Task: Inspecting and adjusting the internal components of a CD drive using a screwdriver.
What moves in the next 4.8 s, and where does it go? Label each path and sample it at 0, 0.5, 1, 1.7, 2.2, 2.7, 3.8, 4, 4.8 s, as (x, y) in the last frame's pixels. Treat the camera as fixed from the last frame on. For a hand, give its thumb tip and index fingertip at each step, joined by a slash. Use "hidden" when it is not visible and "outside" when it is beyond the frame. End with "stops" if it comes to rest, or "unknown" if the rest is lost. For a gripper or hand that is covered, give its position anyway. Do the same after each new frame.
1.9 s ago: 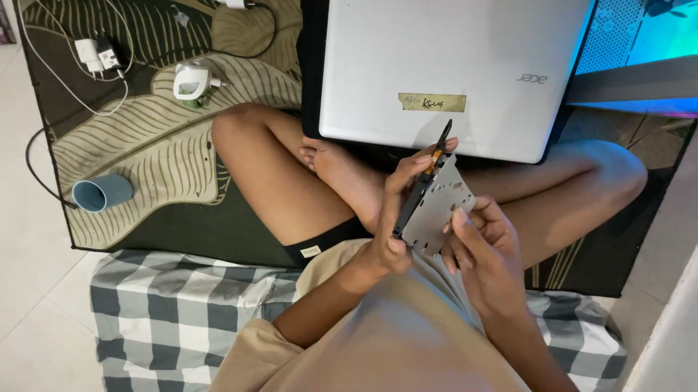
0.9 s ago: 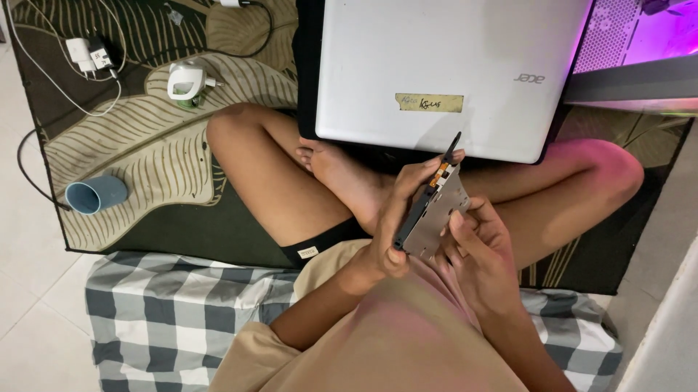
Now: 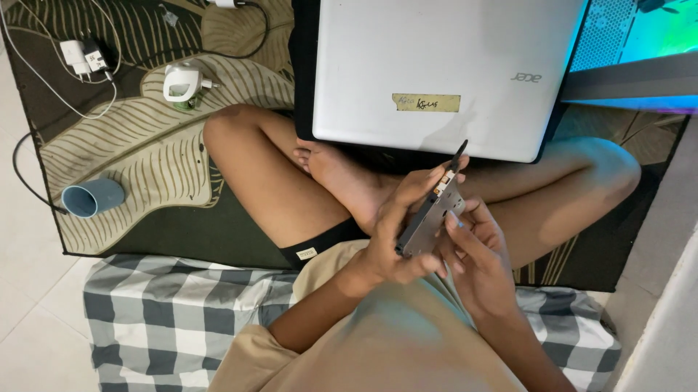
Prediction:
silver slim CD drive: (433, 212) (440, 200) (453, 243) (458, 249) (459, 246) (462, 234) (448, 240) (449, 241) (448, 233)
left hand: (437, 270)/(439, 168) (424, 217)/(445, 170) (427, 263)/(463, 215) (402, 290)/(470, 226) (420, 308)/(465, 231) (439, 233)/(466, 208) (409, 123)/(444, 113) (417, 118)/(453, 116) (418, 110)/(461, 105)
right hand: (451, 219)/(454, 212) (449, 217)/(469, 203) (486, 232)/(501, 219) (491, 228)/(479, 234) (482, 236)/(533, 208) (496, 207)/(540, 164) (473, 192)/(467, 210) (473, 190)/(477, 212) (468, 192)/(464, 204)

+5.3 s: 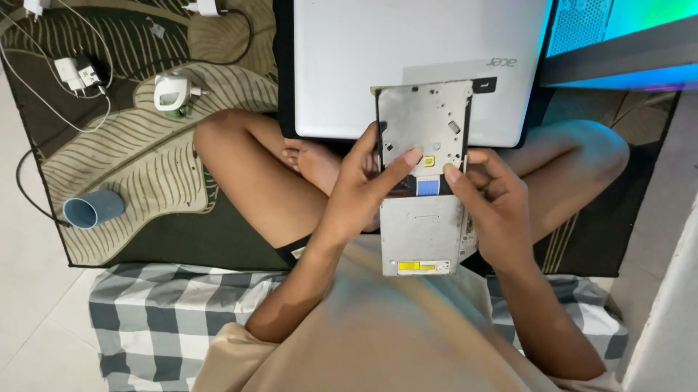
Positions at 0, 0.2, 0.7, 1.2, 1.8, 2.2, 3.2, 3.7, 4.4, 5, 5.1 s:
silver slim CD drive: (424, 187) (420, 185) (398, 119) (409, 90) stops
left hand: (420, 153)/(410, 111) (412, 149)/(407, 116) (378, 65)/(365, 48) (389, 33)/(367, 11) (393, 37)/outside (404, 59)/(395, 14) (432, 303)/(457, 234) (349, 31)/(352, 7) (361, 27)/outside (355, 27)/(365, 0) (355, 26)/outside
right hand: (447, 168)/(445, 161) (442, 167)/(440, 160) (437, 171)/(447, 158) (434, 158)/(441, 132) (422, 169)/(454, 147) (462, 151)/(474, 137) outside outside outside outside outside

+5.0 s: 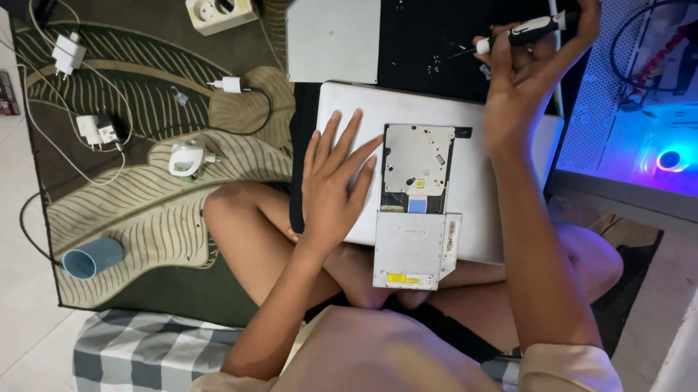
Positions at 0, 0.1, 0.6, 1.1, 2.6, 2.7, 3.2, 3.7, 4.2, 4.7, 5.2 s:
black and white screwdriver: (521, 33) (519, 33) (519, 32) (518, 30) (505, 40) (506, 42) (509, 41) (518, 46) (527, 45) (536, 45) (567, 174)
left hand: (371, 161)/(382, 138) (371, 161)/(383, 139) (391, 172)/(384, 137) (388, 170)/(383, 140) (385, 173)/(383, 146) (386, 173)/(383, 146) (385, 174)/(382, 146) (435, 99)/(439, 66) (445, 81)/(449, 78) (432, 73)/(440, 62) (409, 246)/(413, 214)
right hand: (502, 32)/(584, 11) (501, 34)/(588, 13) (504, 34)/(593, 16) (504, 31)/(588, 9) (487, 35)/(551, 5) (487, 37)/(551, 6) (491, 36)/(562, 2) (497, 40)/(573, 9) (506, 38)/(582, 6) (512, 38)/(597, 9) (528, 147)/(654, 147)

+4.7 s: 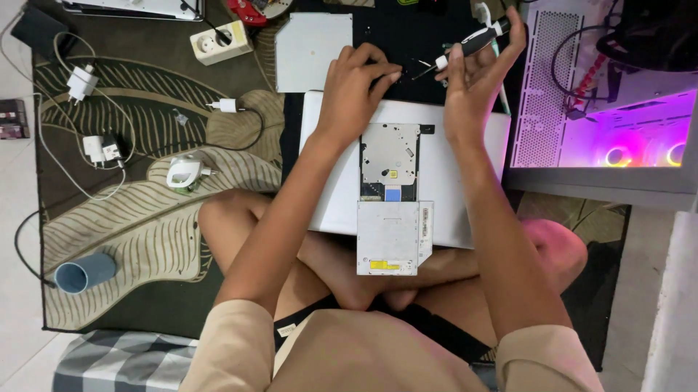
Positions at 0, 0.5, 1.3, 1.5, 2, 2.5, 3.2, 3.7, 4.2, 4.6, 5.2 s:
black and white screwdriver: (471, 45) (491, 116) (507, 321) (509, 330) (507, 354) (486, 353) (454, 300) (472, 148) (407, 175) (396, 179) (385, 181)
left hand: (396, 76)/(403, 67) (382, 209)/(384, 183) (415, 328)/(411, 306) (407, 305)/(415, 302) (399, 286)/(417, 290) (400, 284)/(417, 296) (404, 244)/(419, 245) (377, 179)/(380, 152) (369, 171)/(371, 142) (368, 173)/(370, 143) (375, 176)/(370, 143)
right hand: (456, 44)/(513, 17) (469, 115)/(554, 99) (486, 322)/(597, 321) (491, 321)/(596, 340) (488, 327)/outside (549, 391)/(454, 332) (463, 356)/(442, 258) (457, 149)/(519, 136) (396, 184)/(430, 155) (388, 186)/(411, 163) (384, 192)/(390, 162)

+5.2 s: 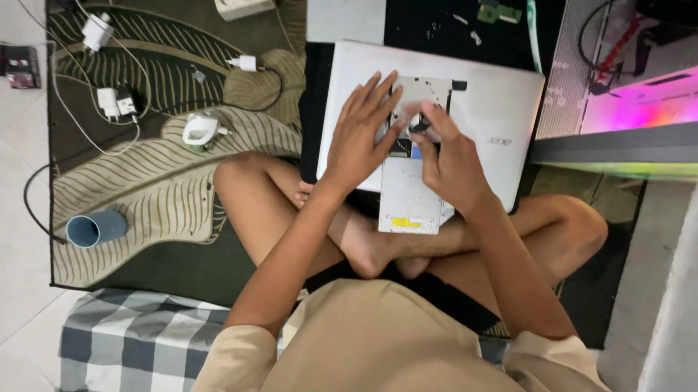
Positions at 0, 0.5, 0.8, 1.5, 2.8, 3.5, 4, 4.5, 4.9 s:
black and white screwdriver: (419, 124) (424, 119) (426, 115) (421, 119) (421, 123) (421, 124) (424, 122) (505, 15) (495, 13)
left hand: (406, 123)/(404, 87) (406, 124)/(406, 86) (402, 123)/(405, 86) (407, 123)/(404, 87) (403, 123)/(405, 86) (404, 123)/(405, 87) (405, 122)/(406, 86) (419, 132)/(407, 82) (419, 130)/(407, 81)
right hand: (415, 138)/(427, 102) (408, 137)/(439, 100) (414, 133)/(432, 97) (417, 132)/(429, 100) (418, 135)/(432, 107) (414, 136)/(432, 108) (416, 134)/(434, 108) (484, 23)/(495, 16) (476, 14)/(482, 9)

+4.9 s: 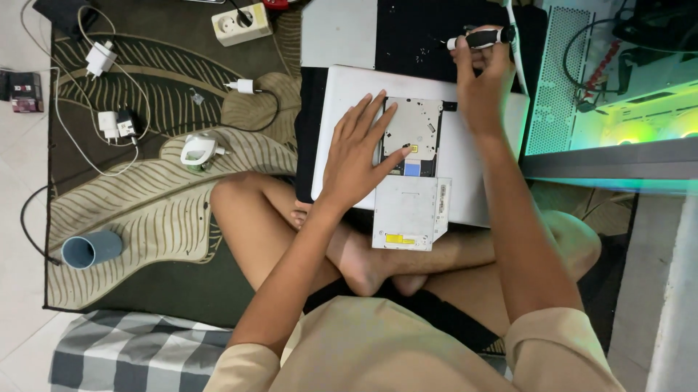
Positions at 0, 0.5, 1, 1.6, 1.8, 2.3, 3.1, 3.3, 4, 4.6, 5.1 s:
black and white screwdriver: (478, 39) (495, 37) (491, 129) (479, 128) (482, 128) (478, 132) (477, 143) (473, 141) (454, 148) (462, 145) (462, 145)
left hand: (408, 149)/(396, 103) (409, 150)/(402, 109) (425, 168)/(421, 137) (431, 161)/(428, 152) (430, 159)/(428, 153) (425, 157)/(425, 155) (419, 144)/(420, 115) (419, 145)/(421, 117) (422, 143)/(424, 120) (422, 144)/(424, 121) (431, 154)/(427, 120)
right hand: (460, 41)/(466, 35) (482, 38)/(488, 35) (487, 130)/(539, 103) (476, 133)/(524, 102) (476, 133)/(525, 100) (467, 139)/(510, 108) (460, 150)/(507, 133) (454, 149)/(500, 130) (442, 155)/(476, 132) (444, 155)/(486, 128) (443, 153)/(491, 126)

